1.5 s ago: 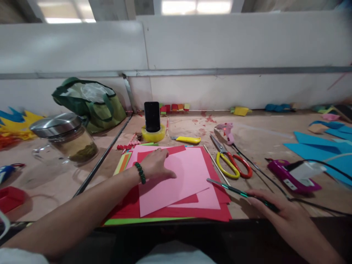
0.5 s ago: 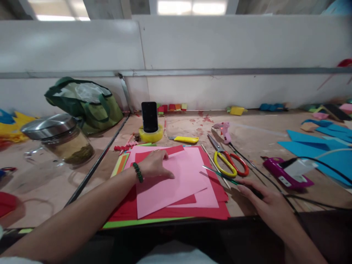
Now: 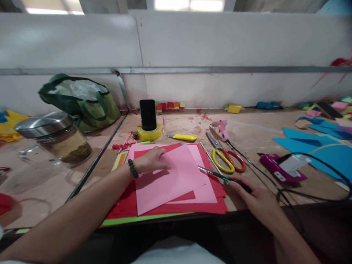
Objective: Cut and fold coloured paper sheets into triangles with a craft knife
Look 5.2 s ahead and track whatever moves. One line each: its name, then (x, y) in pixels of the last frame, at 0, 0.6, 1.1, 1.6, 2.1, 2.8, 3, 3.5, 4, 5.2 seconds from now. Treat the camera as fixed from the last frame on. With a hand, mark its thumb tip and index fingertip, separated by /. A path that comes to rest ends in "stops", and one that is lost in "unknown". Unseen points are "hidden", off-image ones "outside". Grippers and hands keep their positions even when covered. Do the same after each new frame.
green craft knife: (222, 177) (229, 184) (213, 192) (208, 193) (202, 196) (200, 193) (204, 189) (200, 194) (189, 196) (182, 205)
pink paper sheet: (169, 180) (170, 176) (170, 180) (169, 181) (169, 181) (174, 177) (176, 173) (176, 171) hidden (176, 172)
left hand: (173, 168)/(164, 161) (170, 159)/(161, 160) (170, 168)/(175, 153) (171, 180)/(179, 165) (171, 180)/(179, 165) (175, 178)/(181, 162) (176, 172)/(182, 159) (168, 178)/(176, 163) unknown
right hand: (230, 182)/(227, 178) (226, 185)/(222, 180) (216, 192)/(211, 192) (214, 193)/(209, 192) (209, 195)/(203, 195) (208, 193)/(202, 192) (211, 190)/(206, 188) (208, 193)/(203, 192) (199, 195)/(193, 195) (194, 202)/(187, 201)

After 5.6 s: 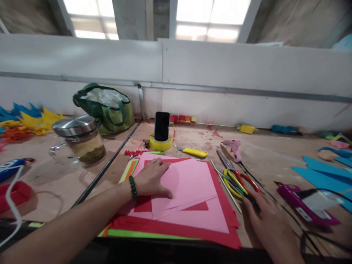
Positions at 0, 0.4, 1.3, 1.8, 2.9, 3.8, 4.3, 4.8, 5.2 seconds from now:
green craft knife: (235, 186) (230, 184) (246, 196) stops
pink paper sheet: (184, 186) (180, 182) (176, 178) (175, 174) (176, 189) (169, 199) (177, 193) (175, 187) (174, 186)
pink paper sheet: hidden hidden (156, 198) (159, 169) stops
left hand: (174, 199)/(170, 168) (165, 186)/(164, 164) (162, 174)/(160, 163) (160, 157)/(162, 158) (168, 193)/(162, 195) (161, 166)/(164, 144) (173, 215)/(180, 213) (171, 207)/(171, 217) (164, 198)/(157, 208)
right hand: (247, 197)/(245, 190) (222, 191)/(221, 184) (206, 187)/(206, 183) (211, 183)/(215, 172) (194, 194)/(192, 181) (207, 185)/(205, 169) (214, 215)/(198, 194) (206, 202)/(197, 187) (192, 183)/(196, 188)

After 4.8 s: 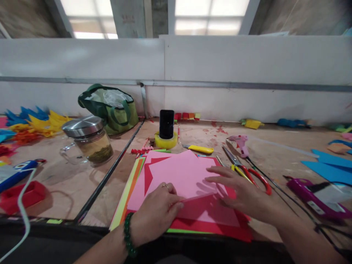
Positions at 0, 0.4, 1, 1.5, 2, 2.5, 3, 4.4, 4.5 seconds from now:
pink paper sheet: (184, 183) (183, 182) (181, 182) (183, 184) (183, 186) (174, 186) (183, 190) (180, 202) (179, 203)
left hand: (181, 203)/(181, 213) (173, 195)/(168, 205) (171, 199)/(166, 207) (171, 202)/(168, 208) (172, 203)/(169, 209) (172, 166)/(161, 131) (194, 179)/(194, 182) (198, 195)/(192, 188) (197, 194)/(191, 189)
right hand: (216, 198)/(206, 183) (201, 179)/(205, 184) (191, 182)/(197, 178) (189, 179)/(191, 177) (187, 182)/(192, 180) (193, 176)/(190, 158) (201, 189)/(207, 193) (194, 200)/(200, 203) (193, 200)/(200, 203)

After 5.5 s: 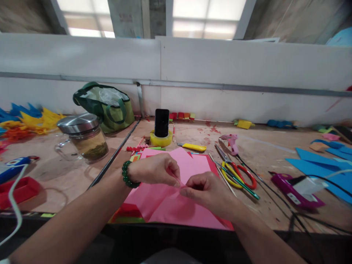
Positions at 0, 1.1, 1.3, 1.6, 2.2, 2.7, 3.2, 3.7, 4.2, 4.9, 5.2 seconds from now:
pink paper sheet: (165, 198) (176, 189) (182, 188) (186, 186) (193, 195) (190, 200) (188, 200) (180, 187) (183, 192) (180, 199) (183, 200)
left hand: (180, 187)/(178, 186) (171, 173)/(164, 184) (172, 178)/(167, 188) (173, 177)/(170, 184) (177, 181)/(171, 192) (175, 184)/(167, 196) (172, 184)/(164, 194) (178, 176)/(172, 180) (170, 182)/(162, 190) (170, 188)/(160, 194) (170, 188)/(160, 194)
right hand: (181, 190)/(194, 201) (212, 169)/(216, 159) (219, 166)/(225, 156) (222, 170)/(232, 153) (235, 169)/(246, 150) (244, 168)/(249, 150) (224, 173)/(234, 152) (224, 169)/(233, 151) (220, 171)/(231, 150) (229, 168)/(243, 150) (238, 169)/(246, 151)

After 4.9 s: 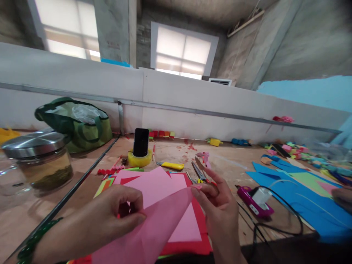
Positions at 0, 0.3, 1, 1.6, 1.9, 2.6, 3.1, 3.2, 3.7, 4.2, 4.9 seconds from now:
pink paper sheet: (151, 227) (155, 227) (155, 224) (155, 228) (155, 229) (159, 228) (156, 224) (155, 227) (157, 230) stops
left hand: (142, 215)/(130, 224) (142, 215)/(130, 224) (146, 213)/(135, 219) (154, 207)/(147, 211) (154, 205)/(146, 210) (152, 215)/(139, 224) (150, 213)/(135, 219) (149, 213)/(140, 219) (147, 219)/(135, 227) (144, 219)/(133, 227) unknown
right hand: (196, 187)/(207, 169) (202, 187)/(209, 169) (203, 185)/(207, 168) (188, 187)/(198, 168) (189, 188)/(198, 167) (194, 187)/(199, 168) (199, 188)/(203, 170) (200, 189)/(203, 170) (202, 187)/(209, 169) (200, 191)/(208, 170) (205, 192)/(211, 173)

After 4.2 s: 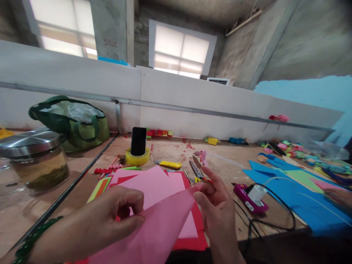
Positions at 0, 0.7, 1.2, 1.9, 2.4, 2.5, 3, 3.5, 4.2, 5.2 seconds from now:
pink paper sheet: (154, 227) (152, 227) (144, 226) (147, 216) (139, 203) (139, 204) (137, 202) (137, 206) (149, 195) (145, 197)
right hand: (196, 188)/(204, 168) (200, 190)/(207, 171) (192, 176)/(202, 158) (188, 170)/(196, 157) (167, 173)/(170, 164) (166, 176)/(168, 167) (168, 180)/(169, 169) stops

